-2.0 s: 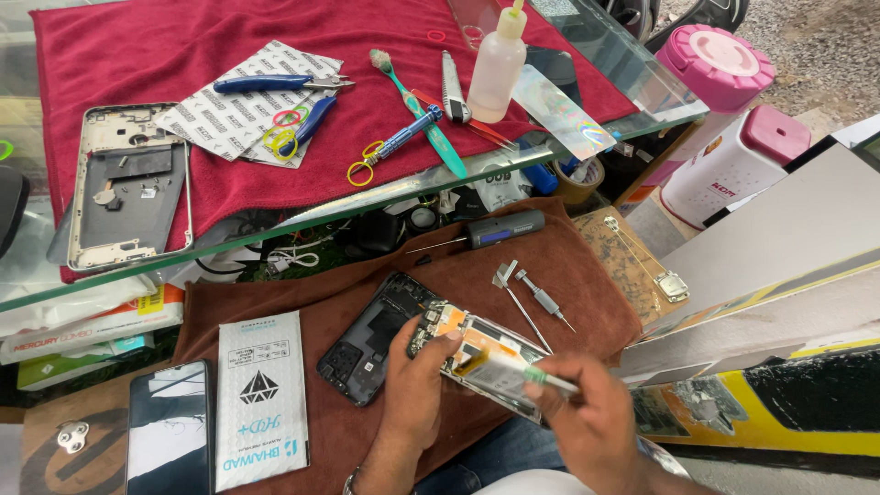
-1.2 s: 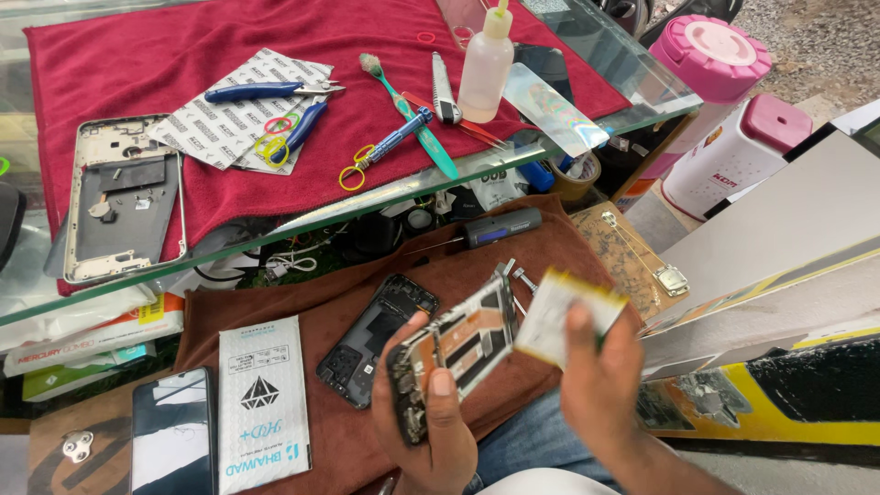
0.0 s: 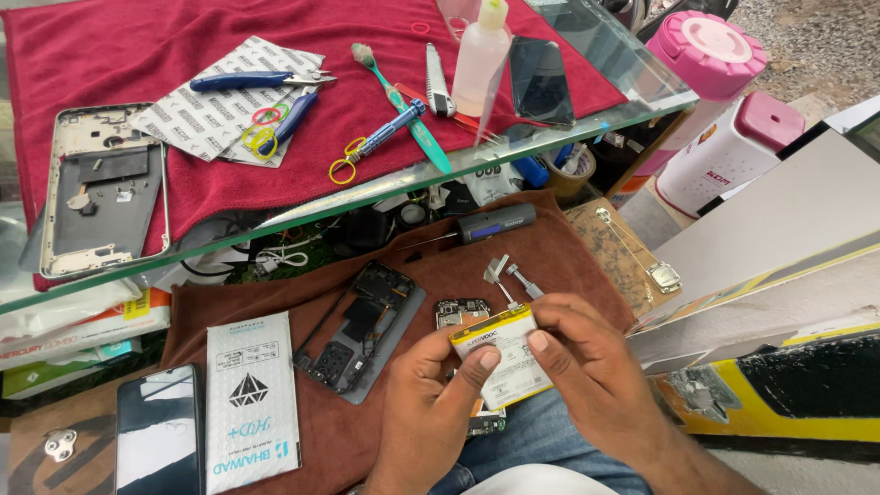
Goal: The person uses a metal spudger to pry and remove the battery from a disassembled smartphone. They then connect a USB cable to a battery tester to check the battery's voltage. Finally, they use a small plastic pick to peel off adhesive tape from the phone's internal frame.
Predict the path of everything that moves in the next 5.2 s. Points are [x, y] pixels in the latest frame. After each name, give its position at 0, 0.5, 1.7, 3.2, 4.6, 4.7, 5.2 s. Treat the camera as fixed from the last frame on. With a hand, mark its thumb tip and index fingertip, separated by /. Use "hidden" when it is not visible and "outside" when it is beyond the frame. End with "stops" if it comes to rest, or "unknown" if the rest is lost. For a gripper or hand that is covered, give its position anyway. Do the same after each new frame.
white battery with yellow edges: [503, 357] [522, 384] [487, 348] [527, 378] [579, 411] [569, 427] outside
black battery tester board: hidden hidden hidden hidden [446, 445] [478, 473] outside
left hand: [497, 351]/[501, 335] [522, 392]/[515, 379] [479, 345]/[485, 332] [455, 279]/[439, 272] [464, 360]/[492, 383] [498, 392]/[519, 386] [535, 467]/[528, 465]
right hand: [537, 339]/[512, 324] [553, 349]/[526, 350] [524, 350]/[493, 315] [530, 366]/[507, 369] [551, 367]/[539, 419] [564, 392]/[525, 419] outside/[542, 447]

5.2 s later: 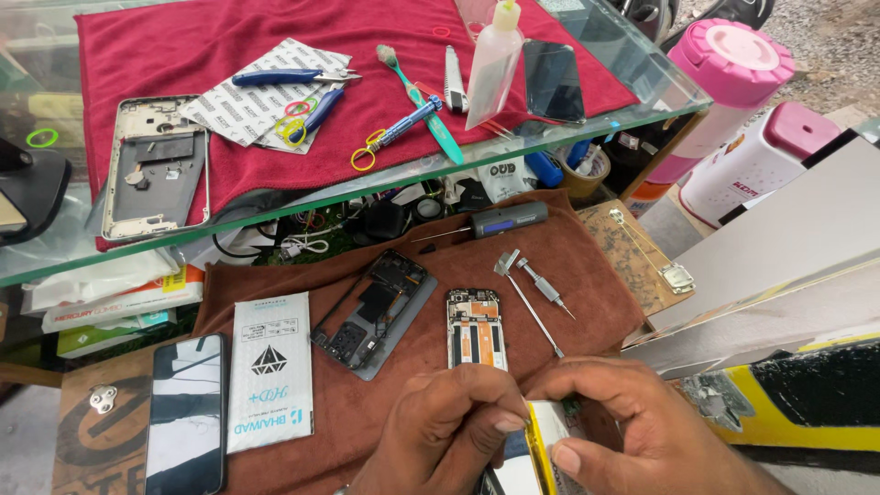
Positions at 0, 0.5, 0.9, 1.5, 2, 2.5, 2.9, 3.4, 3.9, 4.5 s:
white battery with yellow edges: [547, 447] [572, 403] [559, 404] [541, 379] [575, 337] [591, 323] [599, 317] [553, 352] [555, 357] [552, 361]
black battery tester board: [490, 483] [491, 473] [500, 471] [506, 423] [424, 325] [503, 361] [513, 342] [516, 314] stops
left hand: [519, 412]/[514, 413] [516, 390]/[516, 365] [520, 391]/[519, 378] [445, 318]/[473, 313] [433, 325]/[416, 283] [452, 383]/[471, 286] [455, 349]/[468, 290] [466, 350]/[473, 321] [480, 367]/[483, 344] [479, 369]/[479, 342]
right hand: [557, 453]/[532, 410] [547, 412]/[551, 365] [541, 415]/[549, 368] [542, 375]/[529, 361] [608, 310]/[548, 299] [569, 349]/[589, 297] [566, 352]/[598, 289] [514, 404]/[524, 337] [514, 406]/[536, 345] [514, 406]/[533, 347]

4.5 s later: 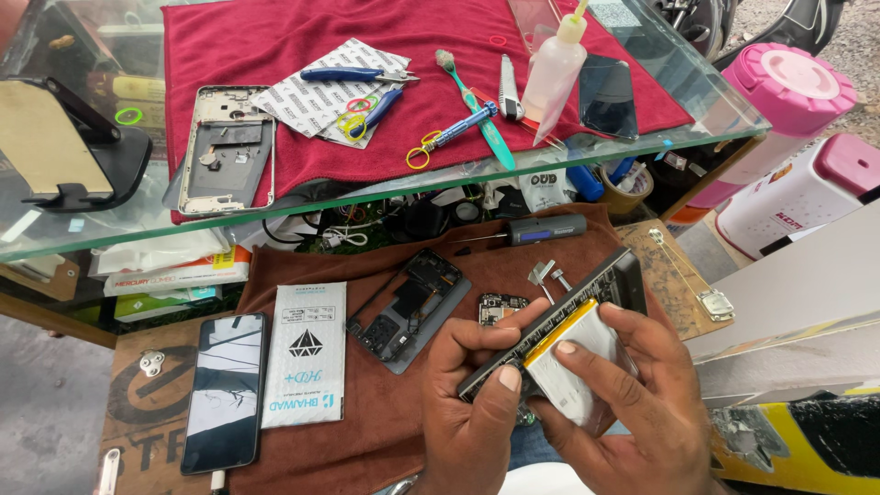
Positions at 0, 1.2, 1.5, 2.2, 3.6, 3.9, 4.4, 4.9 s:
white battery with yellow edges: [580, 366] [570, 364] [543, 346] [541, 371] [457, 343] [479, 341] [450, 372] [455, 391]
black battery tester board: [553, 322] [545, 325] [521, 327] [526, 363] [450, 335] [472, 333] [446, 357] [454, 374]
white USB cable: hidden hidden hidden hidden [612, 403] [587, 413] [709, 408] [717, 398]
left hand: [508, 365]/[509, 341] [497, 357]/[495, 345] [476, 331]/[469, 306] [488, 325]/[491, 341] [404, 306]/[410, 313] [430, 299]/[438, 312] [411, 316]/[420, 326] [416, 331]/[427, 339]
right hand: [538, 408]/[563, 350] [521, 408]/[551, 353] [511, 387]/[529, 328] [602, 339]/[582, 320] [605, 421]/[610, 429] [589, 359]/[579, 353] [723, 411]/[704, 380] [731, 409]/[698, 365]

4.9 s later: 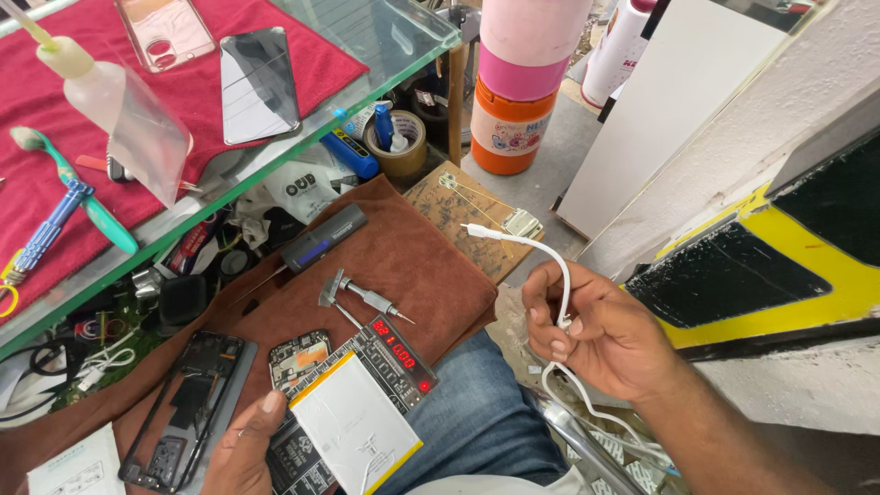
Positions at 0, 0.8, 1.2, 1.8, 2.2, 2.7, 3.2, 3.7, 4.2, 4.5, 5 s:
white battery with yellow edges: [355, 426] [363, 465] [355, 481] [350, 480] [350, 480] [353, 481] [352, 483] [361, 475] [423, 475] [436, 432] [475, 236]
black battery tester board: [346, 410] [357, 446] [354, 457] [351, 456] [349, 455] [352, 457] [351, 459] [354, 456] [379, 479] [403, 430] [451, 245]
white USB cable: [564, 323] [556, 412] [478, 427] [470, 430] [463, 429] [466, 421] [463, 432] [466, 434] [511, 404] [533, 389] [565, 368]
left hand: [273, 398]/[302, 391] [276, 411]/[308, 411] [271, 420]/[312, 417] [269, 421]/[307, 419] [264, 423]/[298, 425] [267, 425]/[299, 424] [266, 423]/[297, 424] [280, 418]/[297, 428] [362, 398]/[364, 419] [332, 379]/[378, 387] [299, 414]/[313, 401]
right hand: [579, 329]/[535, 295] [524, 388]/[508, 385] [488, 441]/[487, 407] [476, 446]/[484, 415] [472, 448]/[478, 419] [469, 443]/[477, 411] [471, 449]/[476, 424] [471, 449]/[477, 422] [501, 482]/[417, 400] [493, 447]/[441, 358] [491, 274]/[512, 207]

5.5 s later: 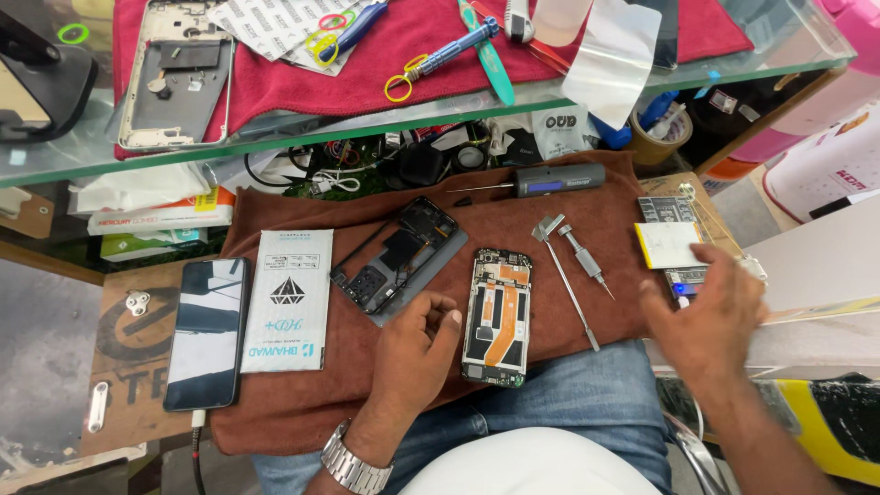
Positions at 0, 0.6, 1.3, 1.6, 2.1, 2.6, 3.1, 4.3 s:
opened phone frame with orange flex cables: [498, 316] [495, 307] [421, 317] [419, 336] [448, 366] [481, 376] stops
small flat grey pry pick: [546, 227] [546, 227] [557, 231] [564, 231] [648, 281] [536, 320] [523, 314] [568, 366]
left hand: [457, 314]/[453, 311] [515, 373]/[451, 287] [272, 301]/[375, 236] [262, 307]/[412, 242] [327, 282]/[472, 254] [363, 288]/[509, 279] [368, 290]/[507, 285] [381, 288]/[506, 284]
right hand: [639, 293]/[689, 255] [520, 341]/[533, 325] [564, 234]/[563, 213] [565, 232]/[573, 226] [657, 288]/[636, 266] [544, 345]/[549, 304] [529, 334]/[529, 294] [518, 330]/[522, 316]

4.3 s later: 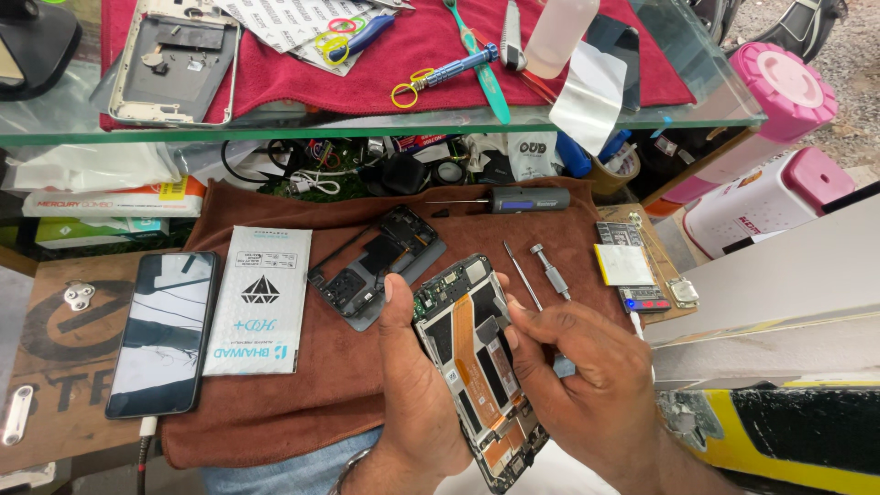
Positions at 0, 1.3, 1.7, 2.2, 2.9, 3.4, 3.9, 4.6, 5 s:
opened phone frame with orange flex cables: [480, 371] [481, 370] [477, 369] [460, 361] [458, 370] [457, 370] [468, 364] stops
small flat grey pry pick: [561, 363] [572, 367] [568, 365] [505, 322] [505, 326] [505, 332] [526, 334] [558, 381] [553, 383]
left hand: [381, 286]/[501, 288] [385, 289]/[501, 290] [379, 291]/[496, 288] [368, 387]/[447, 288] [374, 413]/[450, 299] [376, 405]/[456, 299] [332, 325]/[485, 277] [353, 312]/[490, 283] [356, 310]/[490, 282]
right hand: [511, 332]/[515, 318] [518, 337]/[521, 322] [515, 335]/[520, 323] [505, 347]/[509, 330] [506, 356]/[507, 338] [505, 356]/[506, 336] [530, 351]/[543, 328] [519, 346]/[533, 330] [512, 344]/[526, 335]

